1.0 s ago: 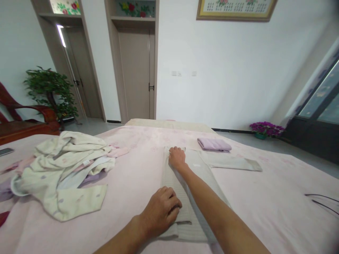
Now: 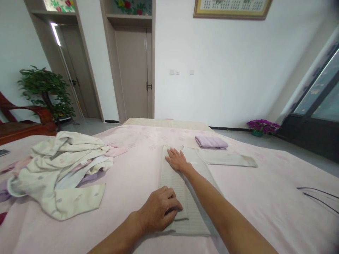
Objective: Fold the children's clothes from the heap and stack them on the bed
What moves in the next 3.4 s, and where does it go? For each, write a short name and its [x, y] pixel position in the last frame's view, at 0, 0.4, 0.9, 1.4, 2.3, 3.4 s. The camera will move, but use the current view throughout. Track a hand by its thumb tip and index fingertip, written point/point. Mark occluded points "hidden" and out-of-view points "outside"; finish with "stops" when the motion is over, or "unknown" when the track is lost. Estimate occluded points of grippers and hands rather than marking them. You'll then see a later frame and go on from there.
left hand: [175, 211]/[181, 212] [178, 210]/[179, 212] [188, 232]/[195, 207] [185, 230]/[197, 209] [186, 225]/[194, 205] [170, 169]/[167, 171]
right hand: [166, 157]/[168, 151] [175, 160]/[177, 153] [195, 165]/[195, 158] [235, 165]/[235, 162] [250, 164]/[254, 158] [231, 209]/[227, 198]

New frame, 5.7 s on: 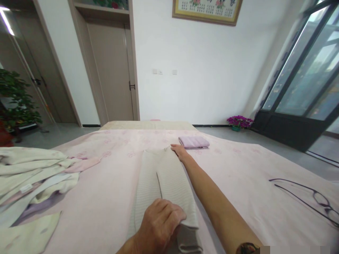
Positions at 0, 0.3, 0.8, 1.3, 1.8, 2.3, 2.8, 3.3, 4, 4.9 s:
left hand: [180, 222]/[186, 220] [187, 227]/[186, 231] [187, 235]/[182, 234] [189, 242]/[186, 240] [168, 195]/[172, 196] [162, 173]/[161, 171] [161, 169]/[162, 169] [161, 172]/[165, 167] [166, 183]/[172, 171] [180, 200]/[182, 181]
right hand: [170, 150]/[170, 146] [172, 153]/[170, 148] [170, 151]/[169, 149] [174, 151]/[173, 149] [175, 156]/[174, 152] [174, 153]/[173, 148] [172, 156]/[171, 149] [169, 159]/[168, 149] [173, 155]/[170, 149] [170, 157]/[167, 151]

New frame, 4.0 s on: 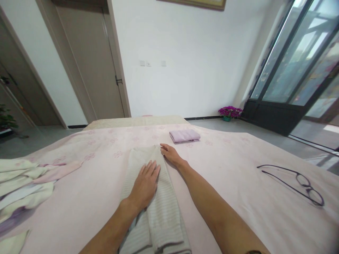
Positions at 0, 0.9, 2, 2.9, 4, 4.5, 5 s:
left hand: [154, 182]/[161, 168] [168, 199]/[171, 178] [141, 215]/[150, 207] outside [128, 230]/[132, 205] [127, 240]/[137, 214] [120, 235]/[131, 220]
right hand: [162, 151]/[159, 145] [159, 153]/[157, 148] [160, 166]/[162, 157] [153, 219]/[147, 203] [151, 229]/[145, 204] [152, 229]/[146, 205] [163, 207]/[158, 200]

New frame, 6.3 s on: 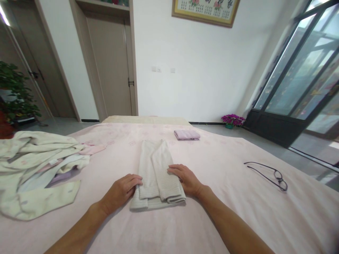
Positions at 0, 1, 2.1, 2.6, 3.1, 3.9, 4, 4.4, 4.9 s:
pale grey ribbed long-sleeved top: [157, 174] [153, 165] stops
right hand: [174, 181]/[167, 172] [171, 164]/[169, 159] [175, 164]/[172, 157] [168, 170]/[166, 160] [175, 177]/[165, 164] [176, 163]/[171, 160] [174, 162]/[171, 158] [174, 165]/[171, 158] [170, 157]/[170, 153]

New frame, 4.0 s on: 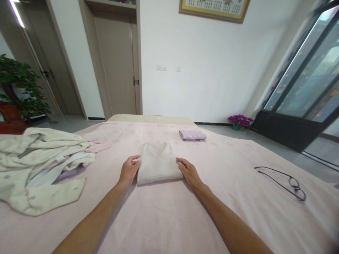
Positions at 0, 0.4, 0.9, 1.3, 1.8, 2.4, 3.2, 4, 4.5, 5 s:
pale grey ribbed long-sleeved top: [158, 164] [159, 164] [159, 164] [160, 164] [160, 166] [159, 165] [160, 161] [156, 159] [154, 156] [157, 156]
left hand: [141, 162]/[139, 158] [142, 163]/[142, 163] [146, 162]/[143, 159] [143, 160]/[143, 158] [144, 165]/[148, 160] [139, 177]/[146, 162] [144, 170]/[149, 161] [144, 162]/[144, 164] [141, 154]/[139, 157] [155, 152]/[155, 147]
right hand: [180, 164]/[176, 160] [180, 167]/[176, 160] [176, 159]/[175, 154] [176, 156]/[175, 153] [179, 163]/[173, 159] [181, 174]/[175, 160] [181, 170]/[173, 160] [173, 160]/[170, 161] [170, 152]/[170, 151] [162, 153]/[160, 145]

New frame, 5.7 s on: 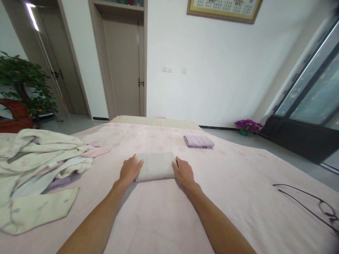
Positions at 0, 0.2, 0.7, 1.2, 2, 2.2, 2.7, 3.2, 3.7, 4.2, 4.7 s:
pale grey ribbed long-sleeved top: [156, 166] [156, 166] [160, 157] [159, 174] [157, 173] [157, 171] [158, 169] [183, 146] [204, 126] [202, 132] [201, 137]
left hand: [142, 160]/[137, 156] [143, 160]/[137, 155] [147, 160]/[148, 151] [133, 175]/[143, 177] [149, 186]/[155, 177] [147, 185]/[154, 180] [148, 181]/[151, 177] [133, 163]/[131, 157] [135, 162]/[134, 155] [137, 162]/[136, 155] [137, 162]/[137, 156]
right hand: [173, 163]/[174, 158] [174, 163]/[175, 158] [176, 164]/[175, 160] [185, 168]/[179, 165] [163, 180]/[159, 174] [158, 185]/[160, 178] [160, 185]/[155, 175] [192, 142]/[189, 142] [210, 125]/[210, 122] unknown

